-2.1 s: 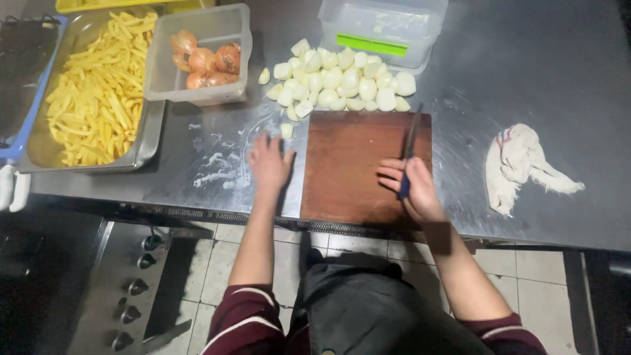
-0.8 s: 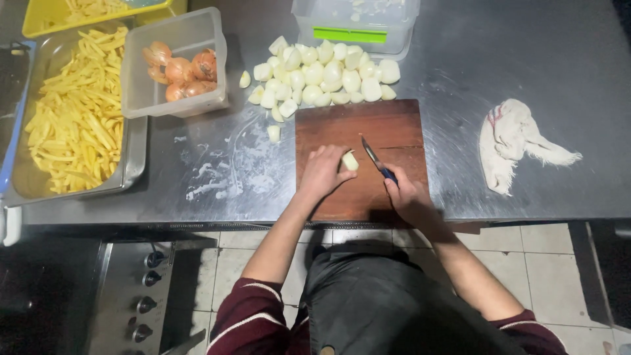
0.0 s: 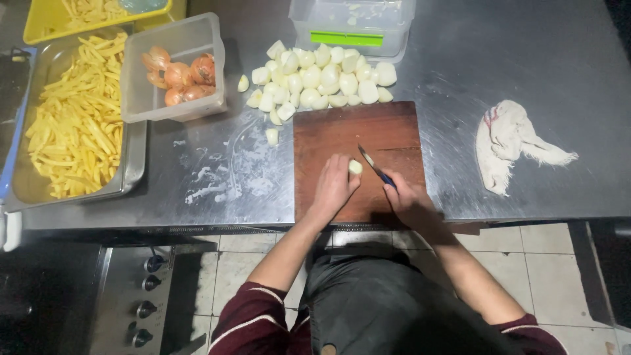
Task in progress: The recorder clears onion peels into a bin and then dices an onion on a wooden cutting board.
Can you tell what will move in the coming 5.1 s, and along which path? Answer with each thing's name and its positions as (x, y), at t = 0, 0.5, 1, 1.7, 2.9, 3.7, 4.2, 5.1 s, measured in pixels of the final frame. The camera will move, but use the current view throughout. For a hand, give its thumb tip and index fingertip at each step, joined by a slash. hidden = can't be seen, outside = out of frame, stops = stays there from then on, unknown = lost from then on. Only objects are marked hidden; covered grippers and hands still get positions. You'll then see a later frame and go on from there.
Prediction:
blue-handled knife: (376, 168) (359, 168) (364, 169) (367, 168) (367, 173) (370, 165) (372, 171) (360, 164)
peeled onion piece: (272, 136) (272, 136) (272, 136) (272, 136) (272, 136) (272, 136) (272, 136) (302, 141)
pile of diced onion: hidden hidden (359, 147) (359, 147) (359, 147) (359, 147) (356, 152) (374, 128)
left hand: (359, 175)/(346, 156) (356, 175)/(354, 160) (356, 176)/(352, 160) (355, 176)/(352, 159) (356, 175)/(352, 162) (358, 176)/(353, 164) (315, 152)/(316, 138) (309, 149)/(300, 134)
right hand: (387, 187)/(385, 170) (372, 187)/(367, 174) (373, 186)/(368, 172) (374, 186)/(372, 172) (382, 197)/(378, 181) (377, 188)/(372, 171) (384, 188)/(394, 187) (373, 166)/(380, 167)

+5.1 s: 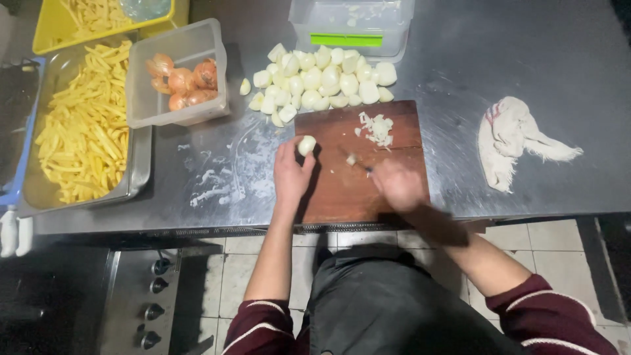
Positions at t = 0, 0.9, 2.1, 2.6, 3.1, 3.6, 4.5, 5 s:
blue-handled knife: (365, 167) (367, 163) (366, 180) (393, 194) (379, 156) (366, 166) (363, 174) (364, 173)
peeled onion piece: (307, 145) (359, 161) (359, 162) (354, 163) stops
left hand: (313, 153)/(304, 138) (351, 168)/(358, 159) (348, 172)/(350, 169) (350, 165)/(357, 150) (364, 177)/(352, 159) (364, 174)/(358, 161) (359, 177)/(355, 168) (358, 176)/(355, 167)
right hand: (377, 169)/(384, 169) (379, 178)/(373, 164) (381, 193)/(371, 176) (400, 203)/(408, 199) (386, 165)/(395, 162) (379, 182)/(375, 166) (376, 188)/(369, 173) (375, 190)/(370, 177)

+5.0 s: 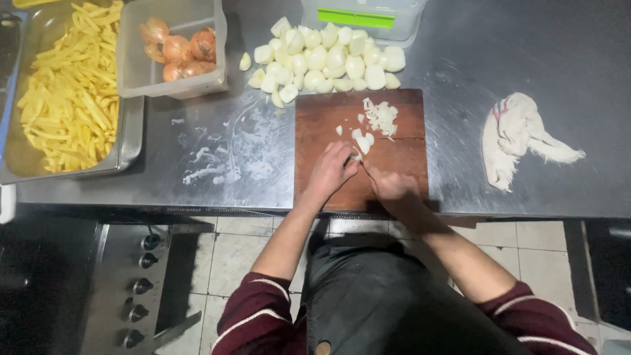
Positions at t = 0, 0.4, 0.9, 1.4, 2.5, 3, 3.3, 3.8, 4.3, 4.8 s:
blue-handled knife: (363, 163) (365, 162) (360, 170) (376, 136) (362, 158) (383, 138) (384, 153) (368, 155) (371, 159) (370, 153)
peeled onion piece: (277, 100) (277, 100) (277, 100) (356, 149) (357, 144) (360, 139) (361, 140) (361, 147) stops
left hand: (357, 165)/(354, 155) (359, 166)/(353, 156) (284, 105)/(271, 96) (346, 153)/(347, 140) (342, 157)/(343, 153) (346, 150)/(348, 141) (349, 151)/(357, 135) (360, 161)/(354, 139) (358, 158)/(354, 146) (356, 159)/(350, 149)
right hand: (373, 181)/(368, 166) (378, 177)/(372, 161) (371, 175)/(381, 172) (378, 150)/(387, 145) (378, 178)/(366, 159) (389, 160)/(387, 140) (390, 168)/(390, 150) (377, 175)/(373, 156) (378, 181)/(375, 163) (378, 176)/(372, 158)

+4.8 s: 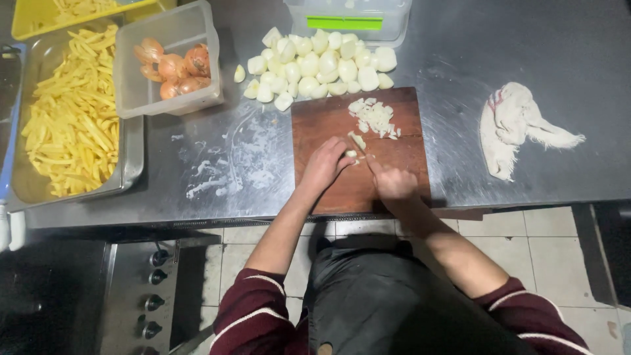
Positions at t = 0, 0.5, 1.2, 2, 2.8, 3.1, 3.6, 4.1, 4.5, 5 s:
blue-handled knife: (367, 156) (358, 161) (352, 159) (376, 142) (369, 152) (366, 157) (358, 168) (372, 154) (357, 163) (360, 167)
peeled onion piece: (283, 101) (283, 101) (283, 101) (292, 111) (354, 152) (358, 154) (354, 152) (351, 157) stops
left hand: (353, 163)/(346, 154) (351, 161)/(347, 154) (348, 161)/(344, 156) (304, 115)/(291, 104) (350, 162)/(351, 145) (348, 161)/(350, 152) (342, 165)/(344, 163) (349, 163)/(360, 141) (351, 166)/(347, 153) (350, 166)/(347, 157)
right hand: (376, 178)/(369, 160) (374, 180)/(365, 161) (365, 179)/(357, 161) (386, 149)/(394, 147) (381, 169)/(380, 151) (377, 173)/(371, 157) (380, 189)/(365, 167) (381, 167)/(379, 151) (370, 180)/(364, 167) (367, 182)/(365, 171)

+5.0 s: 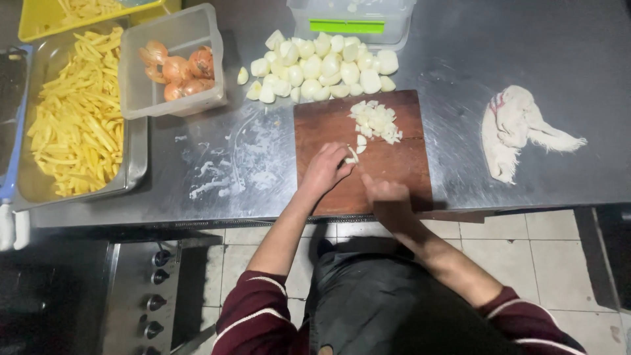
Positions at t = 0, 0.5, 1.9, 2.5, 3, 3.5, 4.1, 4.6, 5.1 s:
blue-handled knife: (361, 169) (363, 172) (379, 141) (374, 165) (365, 170) (364, 169) (364, 165) (389, 155) (388, 158)
peeled onion piece: (295, 95) (295, 95) (300, 99) (357, 162) stops
left hand: (351, 167)/(348, 158) (349, 166)/(346, 157) (305, 104)/(294, 96) (351, 171)/(353, 153) (348, 165)/(351, 158) (350, 168)/(348, 162) (346, 164)/(345, 160) (349, 167)/(369, 150) (346, 169)/(361, 152)
right hand: (368, 183)/(366, 173) (373, 188)/(367, 170) (387, 150)/(393, 148) (383, 176)/(382, 161) (378, 183)/(370, 162) (376, 186)/(366, 163) (381, 186)/(369, 161) (398, 173)/(397, 152) (394, 175)/(394, 156)

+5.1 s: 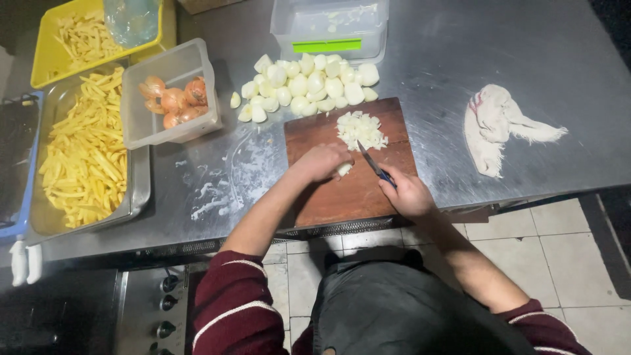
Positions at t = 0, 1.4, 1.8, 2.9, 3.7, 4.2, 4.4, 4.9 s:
blue-handled knife: (375, 166) (354, 175) (354, 174) (358, 170) (347, 178) (344, 177) (342, 177) (353, 169)
peeled onion piece: (310, 108) (310, 108) (310, 108) (313, 125) (334, 167) stops
left hand: (337, 180)/(350, 162) (340, 172)/(335, 165) (340, 170)/(334, 167) (317, 126)/(307, 123) (329, 175)/(333, 165) (328, 181)/(329, 175) (326, 182)/(329, 178) (332, 173)/(339, 161)
right hand: (382, 182)/(381, 164) (363, 190)/(355, 172) (366, 187)/(356, 172) (371, 171)/(378, 166) (361, 184)/(349, 166) (362, 193)/(345, 171) (363, 195)/(344, 175) (364, 179)/(355, 164)

